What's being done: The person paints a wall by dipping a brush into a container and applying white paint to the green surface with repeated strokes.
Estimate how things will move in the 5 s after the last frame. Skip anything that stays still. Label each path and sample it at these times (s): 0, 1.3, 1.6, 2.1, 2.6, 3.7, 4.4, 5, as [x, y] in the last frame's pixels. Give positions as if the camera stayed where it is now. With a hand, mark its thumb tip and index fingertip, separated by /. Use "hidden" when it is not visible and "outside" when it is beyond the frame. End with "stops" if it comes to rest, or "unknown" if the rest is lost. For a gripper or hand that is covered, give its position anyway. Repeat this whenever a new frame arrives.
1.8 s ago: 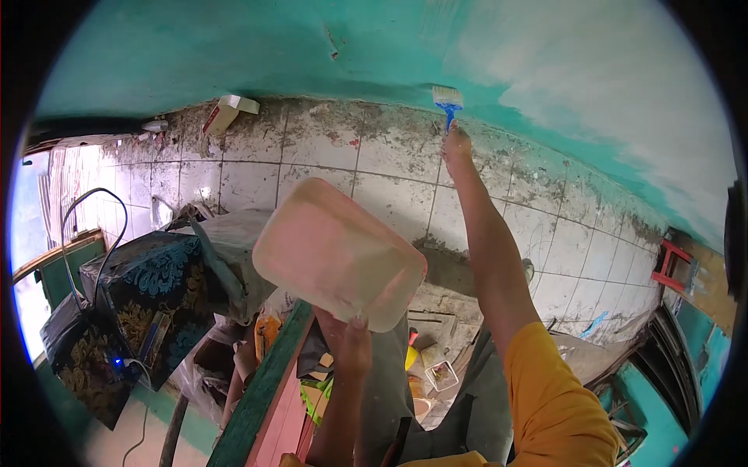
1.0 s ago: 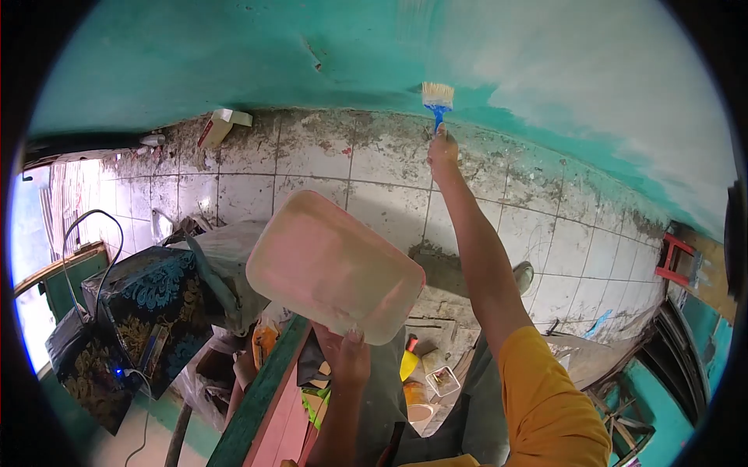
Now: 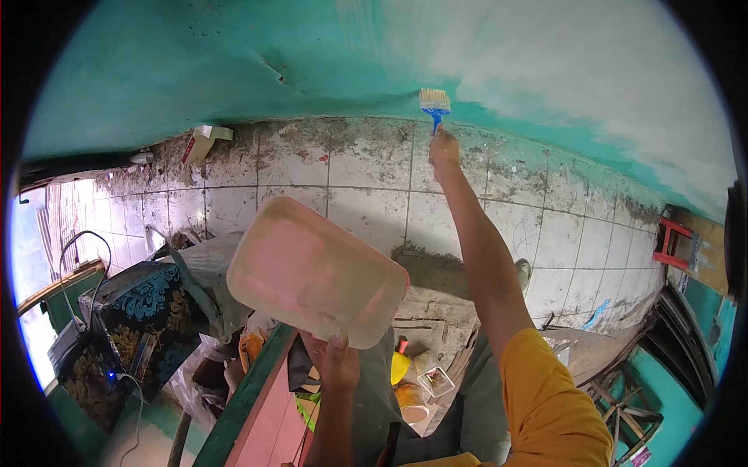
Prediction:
blue-handled paintbrush: [436, 112] [468, 89] [450, 118] [591, 222] [630, 303] [637, 298] [586, 183] [449, 108]
pink plastic paint container: [318, 272] [361, 265] [360, 269] [436, 229] [542, 247] [521, 262] [464, 289] [368, 261]
left hand: [334, 338]/[314, 300] [382, 332]/[353, 290] [384, 331]/[350, 294] [464, 295]/[409, 247] [578, 328]/[503, 268] [555, 345]/[483, 287] [493, 361]/[434, 306] [388, 326]/[344, 278]
right hand: [440, 122]/[430, 135] [465, 113]/[451, 123] [455, 133]/[446, 147] [639, 257]/[621, 242] [669, 302]/[661, 307] [690, 293]/[667, 303] [630, 210]/[611, 200] [451, 112]/[446, 127]

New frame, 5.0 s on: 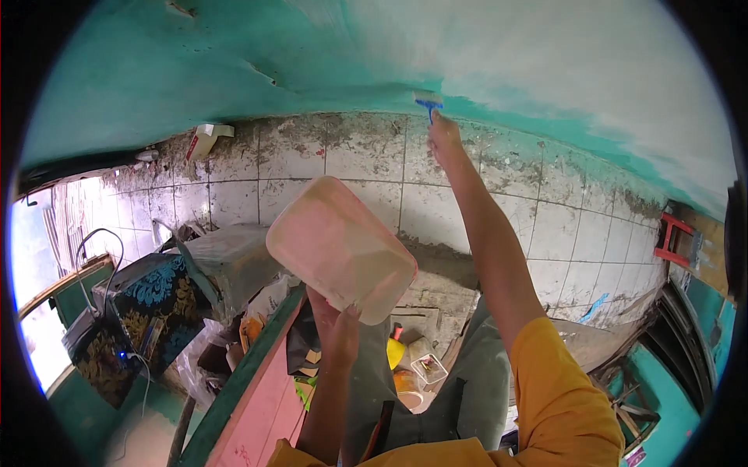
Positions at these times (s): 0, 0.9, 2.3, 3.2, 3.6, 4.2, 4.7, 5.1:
blue-handled paintbrush: [430, 105] [429, 115] [463, 90] [460, 105] [469, 98] [464, 97] [513, 160] [675, 296]
pink plastic paint container: [341, 250] [308, 262] [319, 257] [355, 253] [359, 259] [354, 271] [389, 266] [495, 309]
left hand: [356, 307]/[322, 264] [317, 323]/[303, 283] [324, 311]/[311, 273] [367, 312]/[342, 274] [370, 317]/[347, 281] [361, 334]/[346, 294] [406, 326]/[368, 282] [483, 387]/[443, 325]
right hand: [432, 109]/[428, 123] [429, 127]/[423, 136] [463, 118]/[448, 129] [463, 117]/[452, 129] [464, 119]/[455, 127] [461, 119]/[451, 131] [530, 198]/[516, 185] [690, 327]/[678, 322]

